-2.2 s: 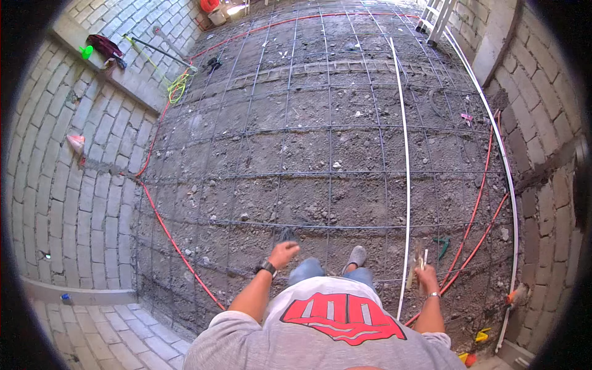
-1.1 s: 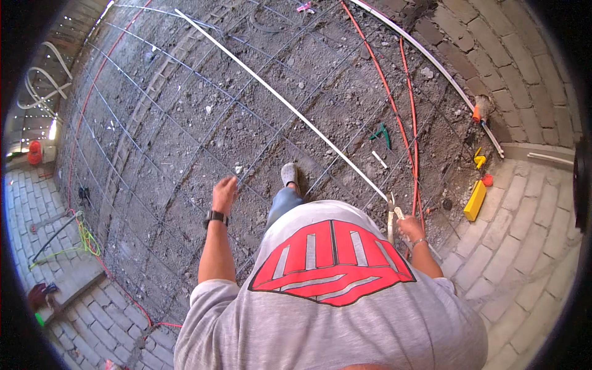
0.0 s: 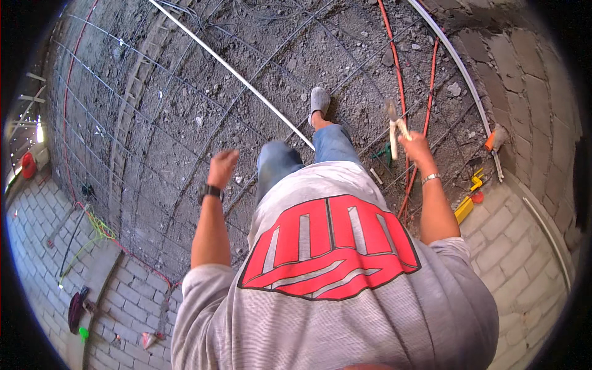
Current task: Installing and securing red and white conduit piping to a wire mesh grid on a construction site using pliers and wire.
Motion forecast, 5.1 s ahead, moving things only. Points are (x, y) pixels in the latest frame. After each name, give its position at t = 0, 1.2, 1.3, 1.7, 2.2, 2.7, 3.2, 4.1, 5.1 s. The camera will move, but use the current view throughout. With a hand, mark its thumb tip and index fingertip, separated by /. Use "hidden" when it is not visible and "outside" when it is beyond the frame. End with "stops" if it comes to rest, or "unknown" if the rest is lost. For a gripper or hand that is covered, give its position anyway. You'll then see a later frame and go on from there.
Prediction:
cream-handled pliers: (396, 128) hidden hidden hidden hidden (388, 49) outside (362, 15) outside
coil of thin tie wire: (274, 2) (274, 2) (274, 2) (274, 2) (274, 2) (274, 2) (274, 2) (282, 14) outside
left hand: (237, 154)/(236, 152) (270, 28)/(271, 33) (269, 25)/(270, 28) (278, 23)/(281, 28) outside (257, 8)/(261, 9) (284, 22)/(292, 27) outside/(237, 4) outside
right hand: (400, 137)/(404, 140) (419, 131)/(423, 138) (421, 128)/(423, 135) (424, 119)/(423, 121) (419, 111)/(423, 117) (391, 57)/(395, 62) outside (367, 15)/(360, 19) outside

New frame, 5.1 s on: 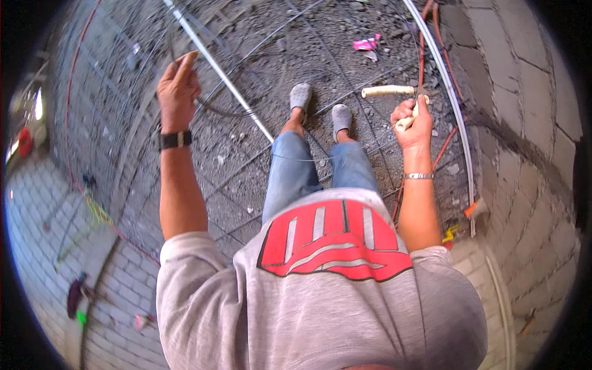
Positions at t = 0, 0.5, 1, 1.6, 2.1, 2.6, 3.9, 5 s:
cream-handled pliers: (410, 98) (336, 87) (182, 139) (101, 194) (117, 246) (116, 258) (168, 298) (231, 320)
coil of thin tie wire: (231, 65) (211, 190) (196, 230) (203, 260) (148, 238) (127, 238) (174, 286) (236, 308)
left hand: (186, 60)/(195, 54) (162, 227)/(164, 220) (183, 274)/(185, 270) (179, 300)/(179, 297) (132, 265)/(128, 261) (119, 261)/(121, 255) (200, 299)/(197, 295) (234, 327)/(234, 325)
right hand: (423, 96)/(414, 104) (344, 70)/(343, 85) (177, 138)/(191, 139) (116, 195)/(118, 188) (120, 246)/(125, 240) (122, 254)/(122, 250) (169, 296)/(168, 293) (227, 319)/(227, 315)

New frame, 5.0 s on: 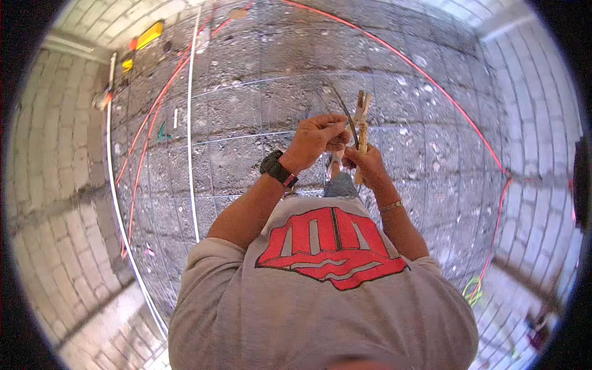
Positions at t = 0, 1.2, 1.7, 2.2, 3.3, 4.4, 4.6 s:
cream-handled pliers: (361, 125) outside outside outside outside (386, 22) (399, 11)
coil of thin tie wire: (350, 122) outside outside outside outside outside outside
left hand: (339, 127)/(343, 124) outside outside outside outside outside outside
right hand: (348, 152)/(347, 154) outside outside outside outside (375, 16)/(374, 29) (373, 5)/(378, 16)

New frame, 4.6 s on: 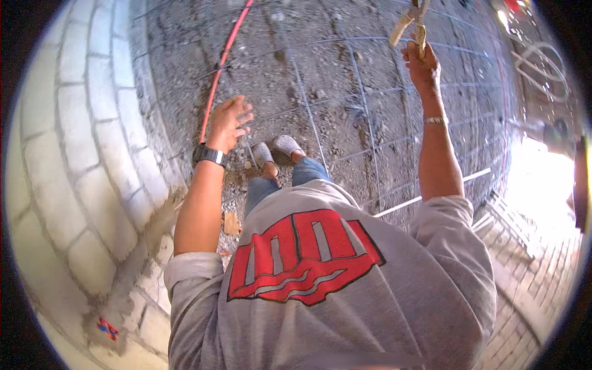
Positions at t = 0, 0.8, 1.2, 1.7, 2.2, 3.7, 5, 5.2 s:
cream-handled pliers: (413, 22) (328, 177) (344, 123) (290, 146) (279, 136) (283, 130) (321, 119) (325, 113)
coil of thin tie wire: (244, 129) hidden hidden (250, 73) (244, 71) (249, 81) hidden hidden
left hand: (238, 107)/(242, 101) (234, 81)/(238, 87) (250, 68)/(254, 67) (238, 47)/(244, 49) (230, 50)/(237, 50) (237, 59)/(243, 59) (286, 54)/(293, 55) (244, 113)/(240, 114)
right hand: (404, 48)/(404, 45) (335, 192)/(328, 182) (353, 151)/(360, 141) (311, 168)/(294, 163) (296, 155)/(276, 151) (289, 139)/(277, 145) (317, 136)/(313, 147) (324, 117)/(310, 130)

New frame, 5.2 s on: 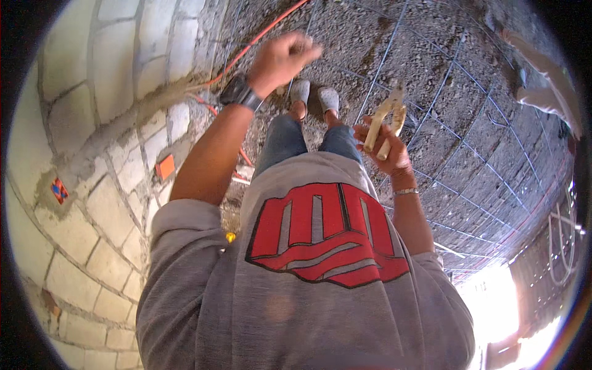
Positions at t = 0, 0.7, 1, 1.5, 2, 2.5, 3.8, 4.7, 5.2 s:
cream-handled pliers: (388, 117) (302, 128) (279, 149) (274, 145) (264, 79) stops
coil of thin tie wire: hidden hidden hidden hidden (213, 72) (220, 56) (228, 58) (226, 59) hidden
left hand: (313, 59)/(307, 55) (241, 197)/(240, 197) (218, 199)/(221, 201) (205, 199)/(209, 202) (207, 68)/(212, 64) (207, 49)/(213, 45) (225, 53)/(229, 56) (226, 59)/(229, 57) (236, 66)/(235, 64)
right hand: (386, 123)/(363, 121) (289, 154)/(297, 154) (263, 175)/(278, 174) (259, 165)/(264, 160) (248, 77)/(258, 76) (229, 52)/(233, 46) (232, 66)/(238, 52) (228, 64)/(231, 69) (250, 74)/(252, 74)

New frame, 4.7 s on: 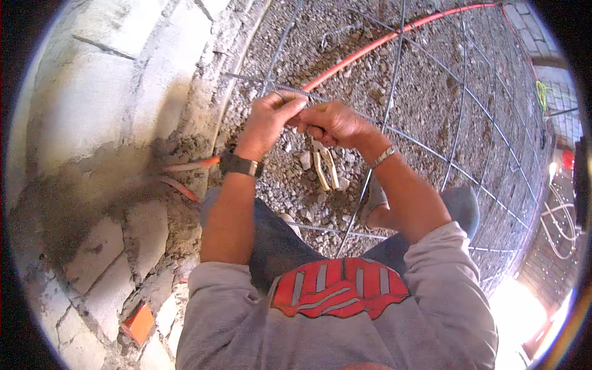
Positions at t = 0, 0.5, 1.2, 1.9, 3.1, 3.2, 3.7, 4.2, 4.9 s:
coil of thin tie wire: (294, 104) hidden hidden hidden hidden hidden (307, 101) (308, 101) hidden
red flexible conduit: (375, 44) (375, 44) (257, 130) (275, 111) (312, 86) (312, 86) (313, 85) (319, 83) (339, 76)
left hand: (299, 101)/(302, 101) (291, 128)/(282, 126) (260, 154)/(244, 146) (262, 157)/(244, 143) (299, 100)/(301, 101) (300, 102)/(300, 102) (301, 80)/(295, 80) (304, 86)/(297, 87) (307, 111)/(299, 108)
right hand: (302, 116)/(302, 132) (317, 150)/(316, 151) (282, 144)/(289, 150) (270, 151)/(274, 147) (306, 111)/(309, 110) (306, 112)/(308, 111) (310, 121)/(312, 119) (309, 120)/(309, 118) (285, 96)/(292, 100)

